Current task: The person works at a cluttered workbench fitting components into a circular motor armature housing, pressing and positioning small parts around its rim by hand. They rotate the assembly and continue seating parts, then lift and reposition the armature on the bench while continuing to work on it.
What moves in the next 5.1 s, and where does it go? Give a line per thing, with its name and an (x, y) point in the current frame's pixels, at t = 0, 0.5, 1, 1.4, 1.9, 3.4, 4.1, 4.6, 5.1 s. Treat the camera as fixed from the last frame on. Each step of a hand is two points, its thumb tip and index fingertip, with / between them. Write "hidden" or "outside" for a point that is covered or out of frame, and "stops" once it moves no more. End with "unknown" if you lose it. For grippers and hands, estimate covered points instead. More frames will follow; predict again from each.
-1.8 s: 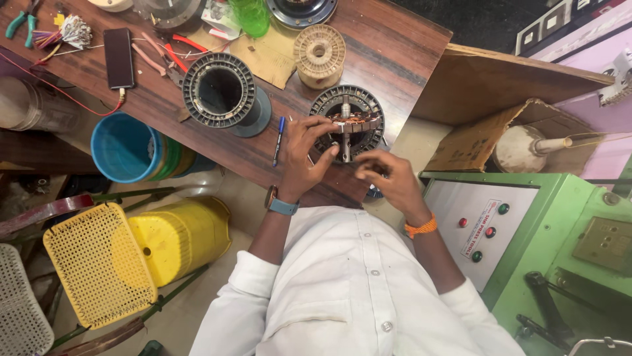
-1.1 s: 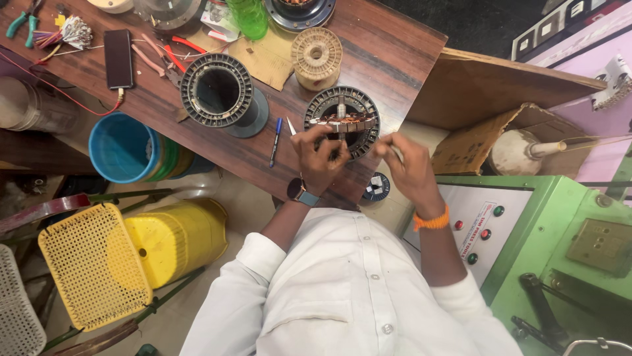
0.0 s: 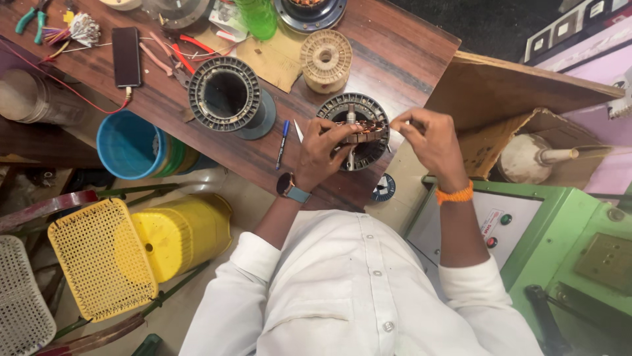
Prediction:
copper-wound motor armature with shaft: (354, 133) (354, 131) (349, 132) (350, 130) (345, 124) (322, 121) (316, 119) (331, 122) (328, 125)
left hand: (354, 148)/(356, 127) (351, 139)/(363, 116) (349, 146)/(341, 150) (349, 142)/(342, 137) (345, 131)/(352, 119) (324, 132)/(328, 111) (318, 132)/(311, 132) (331, 135)/(330, 108) (330, 137)/(334, 119)
right hand: (394, 126)/(396, 124) (364, 158)/(366, 155) (369, 134)/(373, 134) (363, 105)/(368, 107) (364, 147)/(371, 145) (341, 141)/(345, 139) (329, 109)/(332, 107) (359, 110)/(362, 112) (340, 148)/(345, 146)

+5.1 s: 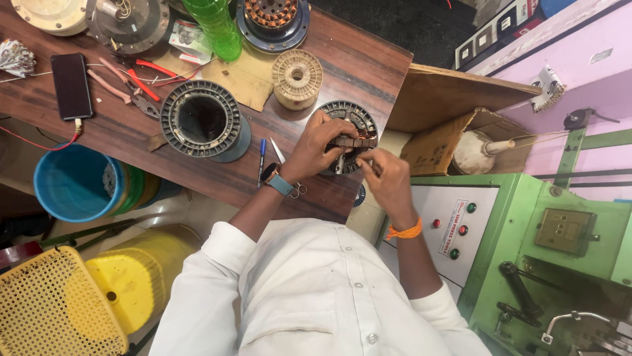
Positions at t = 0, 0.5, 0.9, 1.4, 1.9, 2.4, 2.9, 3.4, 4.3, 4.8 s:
left hand: (348, 152)/(354, 134) (346, 158)/(342, 155) (351, 165)/(350, 160) (350, 153)/(342, 153) (363, 155)/(367, 136) (357, 151)/(359, 120) (356, 152)/(364, 123) (352, 152)/(361, 124) (347, 154)/(359, 136) (341, 154)/(356, 137)
right hand: (359, 161)/(364, 158) (358, 161)/(364, 158) (360, 176)/(366, 171) (359, 127)/(360, 128) (384, 133)/(385, 134) (378, 149)/(382, 151) (374, 155)/(379, 153) (378, 149)/(377, 150) (368, 155)/(369, 151) (367, 154)/(367, 152)

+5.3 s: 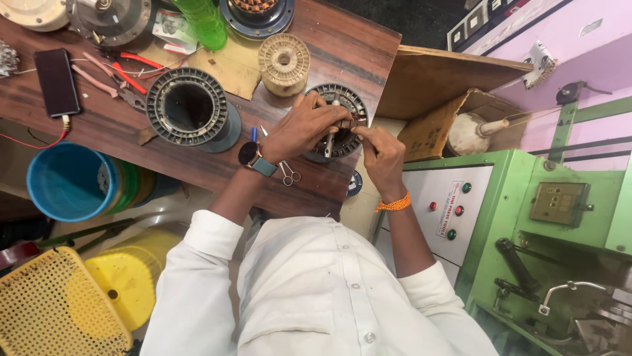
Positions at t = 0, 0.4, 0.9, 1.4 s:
copper-wound motor armature with shaft: (335, 123) (331, 126) (324, 123) (320, 115)
left hand: (338, 135)/(349, 115) (329, 137)/(342, 118) (323, 135)/(337, 119) (321, 134)/(314, 134)
right hand: (363, 136)/(356, 128) (351, 144)/(342, 134) (338, 166)/(340, 154) (333, 125)/(336, 120)

